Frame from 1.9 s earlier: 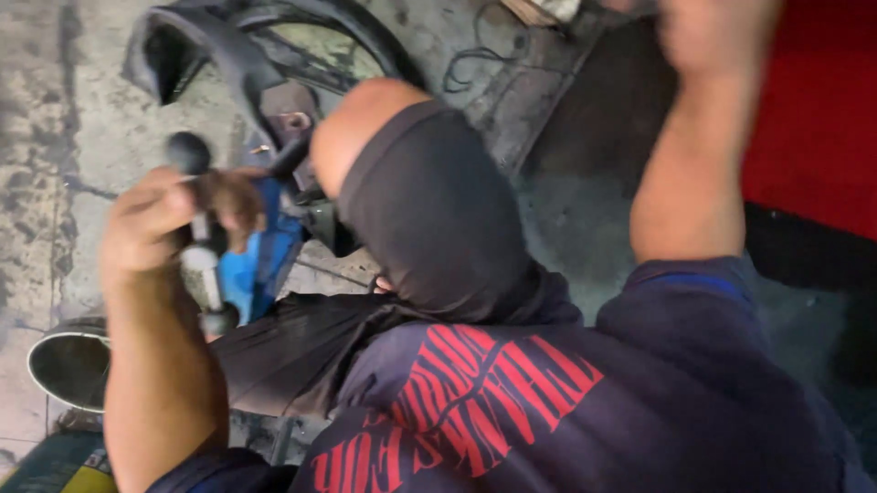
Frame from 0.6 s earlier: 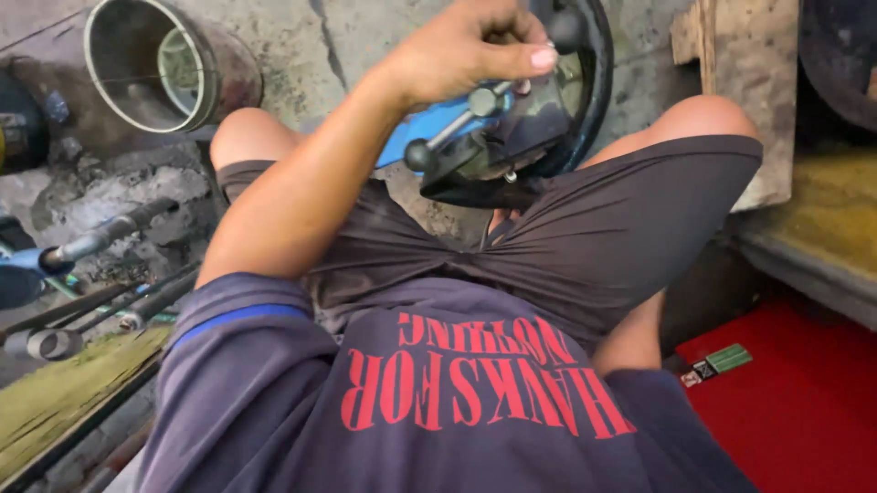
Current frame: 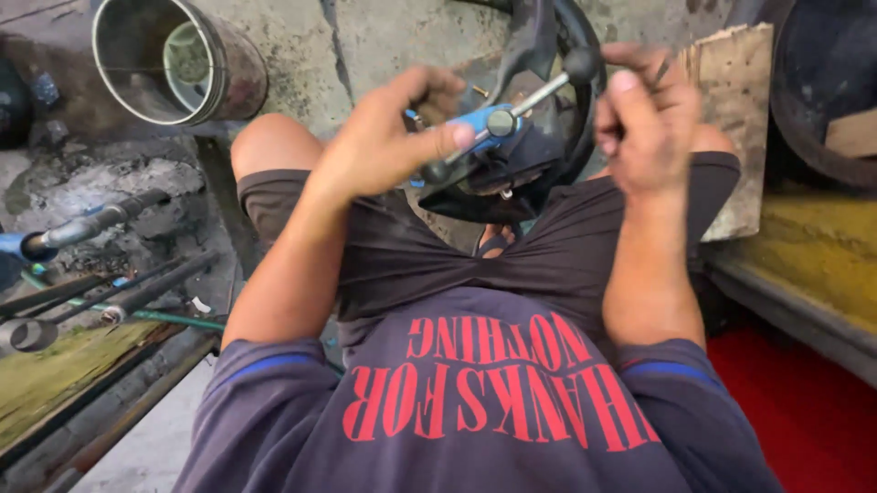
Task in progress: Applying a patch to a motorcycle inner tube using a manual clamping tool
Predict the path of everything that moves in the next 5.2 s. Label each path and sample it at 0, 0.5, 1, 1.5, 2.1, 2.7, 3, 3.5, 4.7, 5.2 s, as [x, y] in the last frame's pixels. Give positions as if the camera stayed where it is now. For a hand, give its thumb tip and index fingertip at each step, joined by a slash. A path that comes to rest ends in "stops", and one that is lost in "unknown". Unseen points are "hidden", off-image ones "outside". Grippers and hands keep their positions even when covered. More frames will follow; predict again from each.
metal clamp handle with black ball ends: [518, 111] [517, 107] [510, 111] [506, 111] [506, 113] [503, 113] [505, 114] [503, 107] stops
thin black rubber strip: [660, 71] [615, 73] [628, 114] [521, 196] [495, 171] [483, 147] [483, 151] [467, 158] hidden [458, 99]
left hand: [469, 136]/[459, 91] [479, 142]/[474, 138] [479, 136]/[477, 141] [466, 129]/[468, 150] [463, 132]/[465, 151] [465, 133]/[466, 154] [470, 130]/[467, 149] [476, 122]/[463, 151] [480, 118]/[470, 137] [482, 116]/[480, 128]
right hand: [623, 75]/[614, 53] [569, 66]/[560, 56] [641, 73]/[642, 61] [539, 201]/[538, 173] [515, 174]/[507, 174] [490, 159]/[485, 182] [493, 158]/[487, 182] [484, 152]/[465, 178] [434, 79]/[419, 66] [437, 60]/[409, 39]

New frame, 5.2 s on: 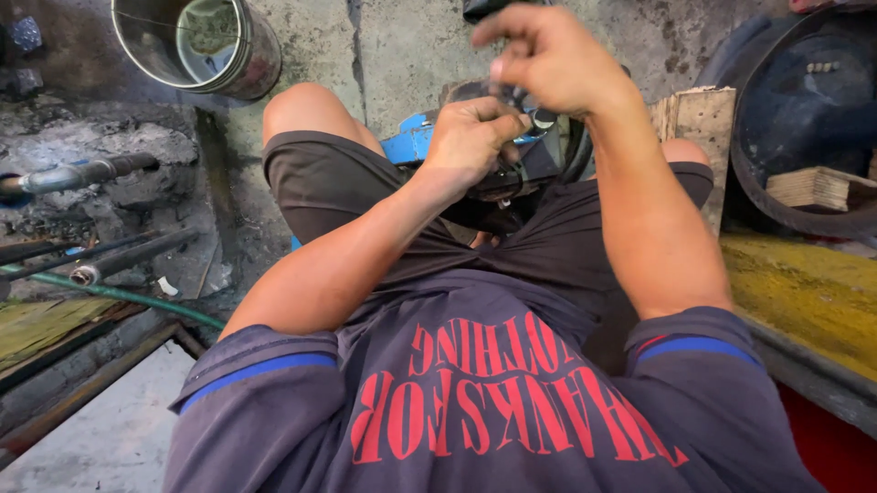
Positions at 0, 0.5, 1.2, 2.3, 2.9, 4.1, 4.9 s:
thin black rubber strip: [510, 101] [545, 185] [533, 145] [542, 207] [506, 152] hidden hidden
left hand: [529, 120]/[524, 131] [526, 128]/[529, 130] [520, 129]/[527, 129] [524, 127]/[520, 149] [525, 132]/[523, 157] [524, 125]/[506, 153] [525, 123]/[507, 148]
right hand: [499, 64]/[477, 42] [559, 282]/[535, 255] [525, 144]/[535, 144] [553, 248]/[547, 261] [512, 162]/[505, 170] [502, 110]/[518, 116] [515, 105]/[496, 118]

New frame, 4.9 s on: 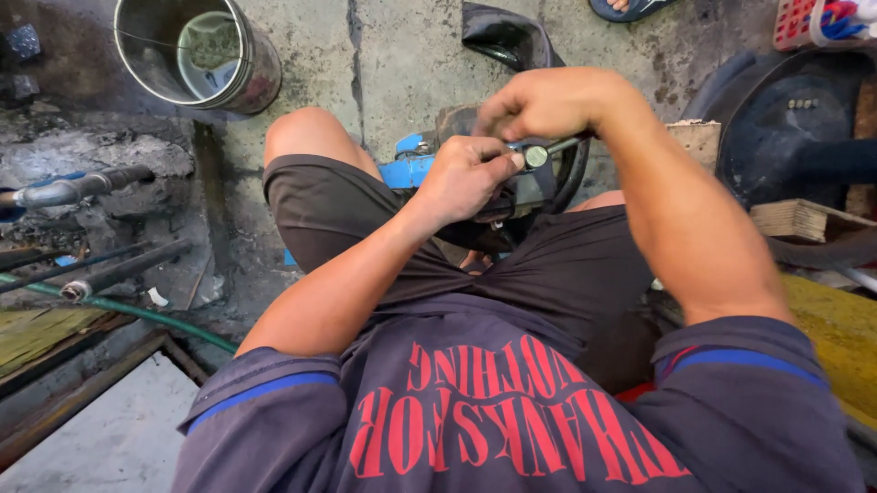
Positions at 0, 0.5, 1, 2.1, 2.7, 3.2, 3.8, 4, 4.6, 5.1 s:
thin black rubber strip: hidden [518, 141] [544, 137] [553, 182] [551, 188] [522, 92] [549, 222] [545, 172] [514, 187] [488, 201]
left hand: [519, 158]/[501, 181] [522, 157]/[509, 180] [523, 156]/[511, 177] [517, 160]/[519, 158] [515, 159]/[533, 137] [518, 155]/[537, 143] [519, 155]/[534, 143] [515, 155]/[527, 138] [514, 152]/[521, 138] [512, 154]/[501, 161]
right hand: [510, 139]/[492, 151] [542, 127]/[525, 148] [558, 131]/[582, 124] [560, 203]/[566, 215] [573, 213]/[564, 225] [507, 35]/[516, 40] [552, 264]/[547, 272] [545, 179]/[559, 191] [560, 126]/[583, 124] [474, 216]/[468, 233]

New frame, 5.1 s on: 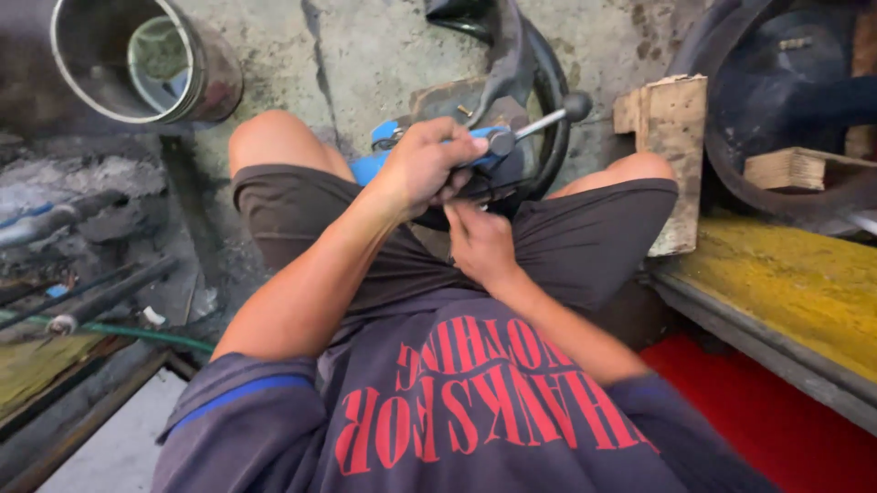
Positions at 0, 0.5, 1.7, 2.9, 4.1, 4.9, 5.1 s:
thin black rubber strip: [463, 194] hidden hidden hidden [470, 110] hidden hidden
left hand: [482, 144]/[472, 152] [487, 145]/[482, 149] [482, 144]/[489, 141] [484, 142]/[493, 137] [478, 152]/[476, 153] stops
right hand: [451, 210]/[448, 227] [402, 193]/[411, 213] [420, 112]/[442, 114] [416, 93]/[426, 108] [419, 2]/[421, 26] [468, 204]/[466, 202] [451, 184]/[445, 191]

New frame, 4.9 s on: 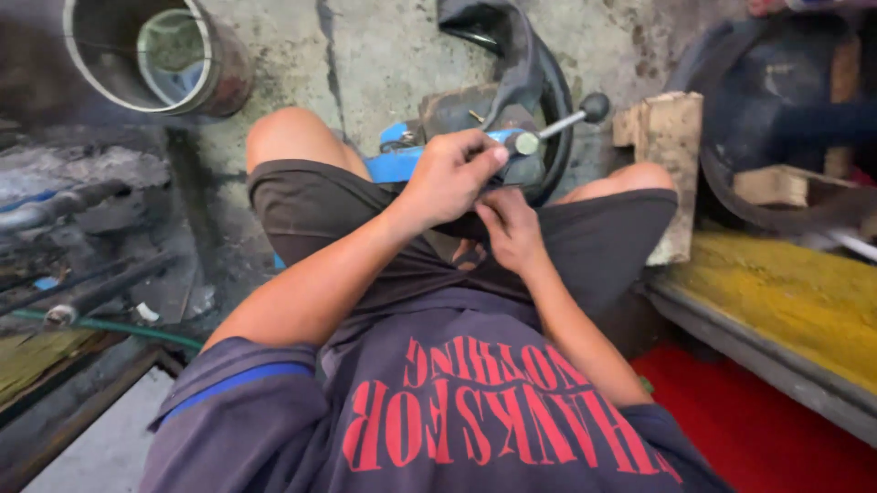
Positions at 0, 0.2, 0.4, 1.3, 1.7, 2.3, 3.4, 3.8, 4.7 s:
thin black rubber strip: hidden hidden hidden [501, 131] [477, 108] [518, 97] [469, 174] hidden hidden
left hand: [500, 155]/[499, 158] [497, 151]/[493, 159] [502, 152]/[501, 172] [502, 149]/[506, 147] [505, 149]/[487, 149] [505, 143]/[487, 165] [506, 144]/[506, 161] [510, 140]/[503, 159] [510, 134]/[494, 155]
right hand: [482, 206]/[478, 204] [463, 187]/[456, 194] [476, 186]/[474, 203] [510, 125]/[532, 126] [468, 69]/[477, 92] [525, 73]/[548, 127] [468, 195]/[471, 187] [529, 115]/[530, 112] [512, 127]/[522, 126]

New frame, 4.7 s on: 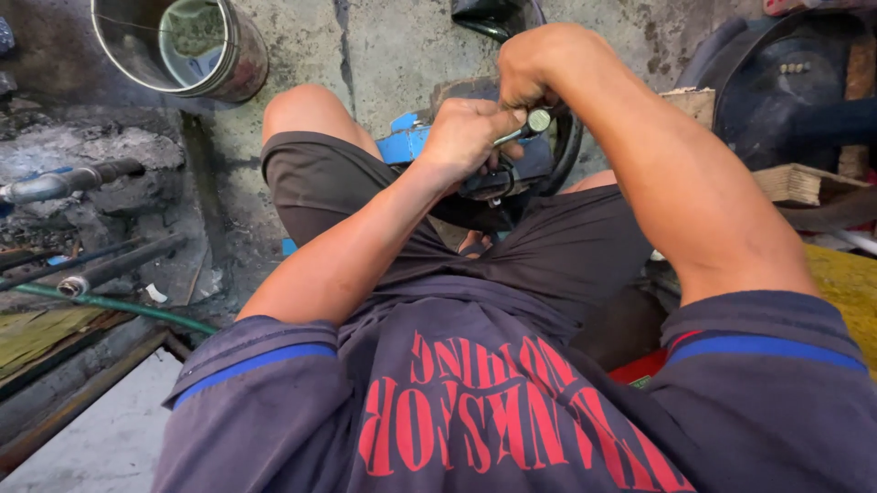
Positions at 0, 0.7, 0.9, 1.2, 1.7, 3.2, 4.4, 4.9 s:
thin black rubber strip: hidden [512, 82] [513, 84] [512, 92] [577, 118] [482, 158] [518, 128] [530, 67]
left hand: [523, 114]/[507, 134] [525, 111]/[525, 121] [525, 110]/[524, 120] [526, 129]/[522, 124] [522, 129]/[524, 115] [518, 116]/[517, 151] [535, 94]/[505, 117] [542, 97]/[523, 116]
right hand: [525, 108]/[535, 107] [524, 104]/[526, 111] [528, 105]/[534, 103] [523, 100]/[512, 90] [562, 137]/[566, 103] [502, 161]/[492, 169] [595, 111]/[582, 126] [534, 64]/[550, 75]

